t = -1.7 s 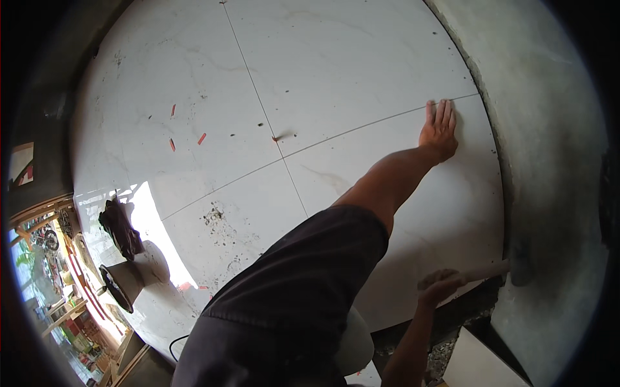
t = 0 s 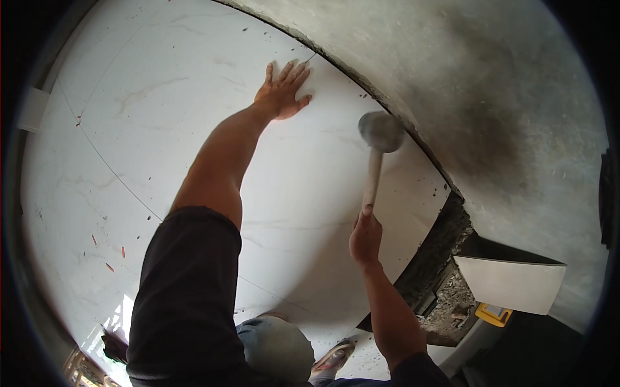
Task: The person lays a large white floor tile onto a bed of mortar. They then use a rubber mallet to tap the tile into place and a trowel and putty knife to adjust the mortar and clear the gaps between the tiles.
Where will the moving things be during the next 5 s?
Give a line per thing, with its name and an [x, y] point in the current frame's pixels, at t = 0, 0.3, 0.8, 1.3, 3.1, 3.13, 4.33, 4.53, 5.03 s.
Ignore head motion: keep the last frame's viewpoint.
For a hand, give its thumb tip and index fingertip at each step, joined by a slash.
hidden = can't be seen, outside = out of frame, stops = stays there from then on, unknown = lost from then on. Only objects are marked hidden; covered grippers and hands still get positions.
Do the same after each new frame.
rubber mallet with wooden handle: [377, 151] [364, 172] [348, 170] [371, 209] [368, 225] [366, 229] [365, 233] [382, 233] [383, 220]
left hand: [308, 95]/[308, 69] [309, 88]/[313, 62] [314, 78]/[317, 56] [334, 86]/[330, 61] [212, 251]/[184, 238] [210, 249]/[182, 237] [329, 315]/[346, 298] [302, 295]/[308, 265] [286, 274]/[271, 241]
right hand: [366, 207]/[355, 224] [342, 212]/[340, 220] [346, 218]/[343, 235] [347, 243]/[344, 248] [363, 267]/[359, 286] [364, 269]/[357, 289] [368, 282]/[362, 284] [358, 276]/[354, 278] [360, 263]/[356, 269]

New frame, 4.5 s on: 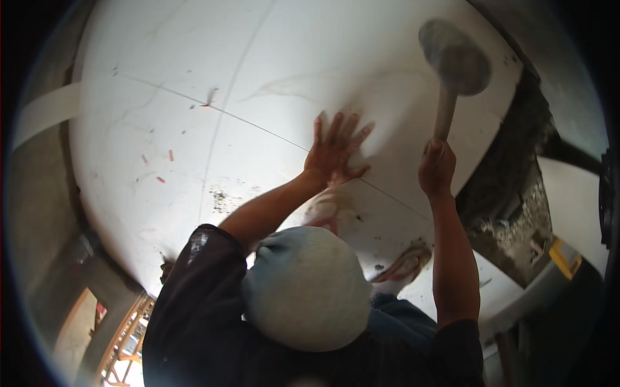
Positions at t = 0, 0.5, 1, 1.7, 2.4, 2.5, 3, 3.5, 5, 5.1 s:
rubber mallet with wooden handle: [450, 82] [448, 69] [432, 69] [425, 63] [443, 46] [473, 63] [453, 74] [484, 203] [466, 64] [455, 100]
left hand: [368, 173]/[371, 133] [346, 145]/[324, 106] [355, 181]/[375, 151] unknown
right hand: [431, 135]/[427, 147] [432, 120]/[429, 138] [439, 121]/[435, 146] [441, 113]/[435, 133] [443, 96]/[435, 124] [448, 99]/[437, 123] [443, 123]/[433, 146] [460, 234]/[434, 241] [445, 148]/[430, 155] [446, 150]/[436, 157]

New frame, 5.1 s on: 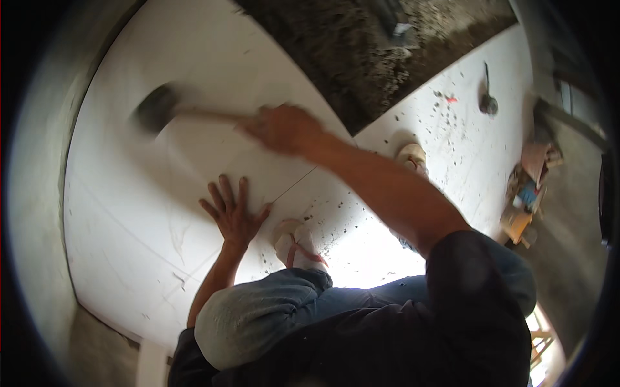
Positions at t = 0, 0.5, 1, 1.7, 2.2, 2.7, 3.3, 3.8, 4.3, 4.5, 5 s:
rubber mallet with wooden handle: [179, 112] [249, 92] [230, 92] [224, 44] [229, 15] [204, 30] outside [202, 7] [197, 6] [204, 13] outside
left hand: [267, 202]/[243, 177] [270, 202]/[243, 174] [271, 202]/[243, 174] [189, 130]/[158, 114] [156, 102]/[127, 101] [137, 96]/[111, 101] [129, 93]/[106, 99] [133, 97]/[108, 102] [99, 125]/[79, 137] [89, 144]/[75, 158] [90, 147]/[76, 165]
right hand: [233, 134]/[256, 127] [295, 123]/[310, 118] [292, 111]/[308, 108] [249, 96]/[270, 98] [250, 63]/[265, 64] [253, 46]/[277, 59] [255, 17]/[274, 39] [250, 45]/[275, 54] [249, 48]/[269, 61] [252, 51]/[274, 65] [261, 45]/[283, 62]

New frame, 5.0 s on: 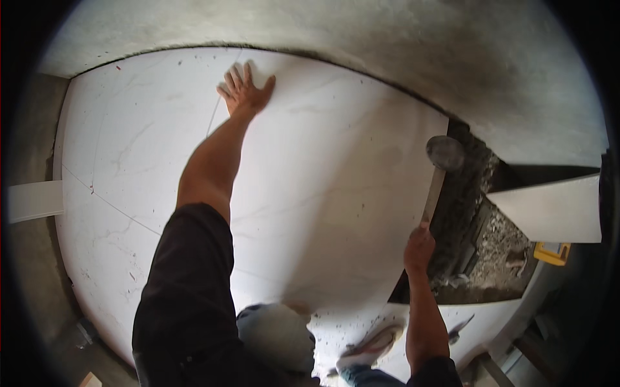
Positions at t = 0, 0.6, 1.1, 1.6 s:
rubber mallet with wooden handle: [440, 170] [416, 172] [426, 175] [415, 180]
left hand: [272, 80]/[244, 63] [272, 67]/[246, 50] [280, 163]/[259, 137] [222, 251]/[197, 240]

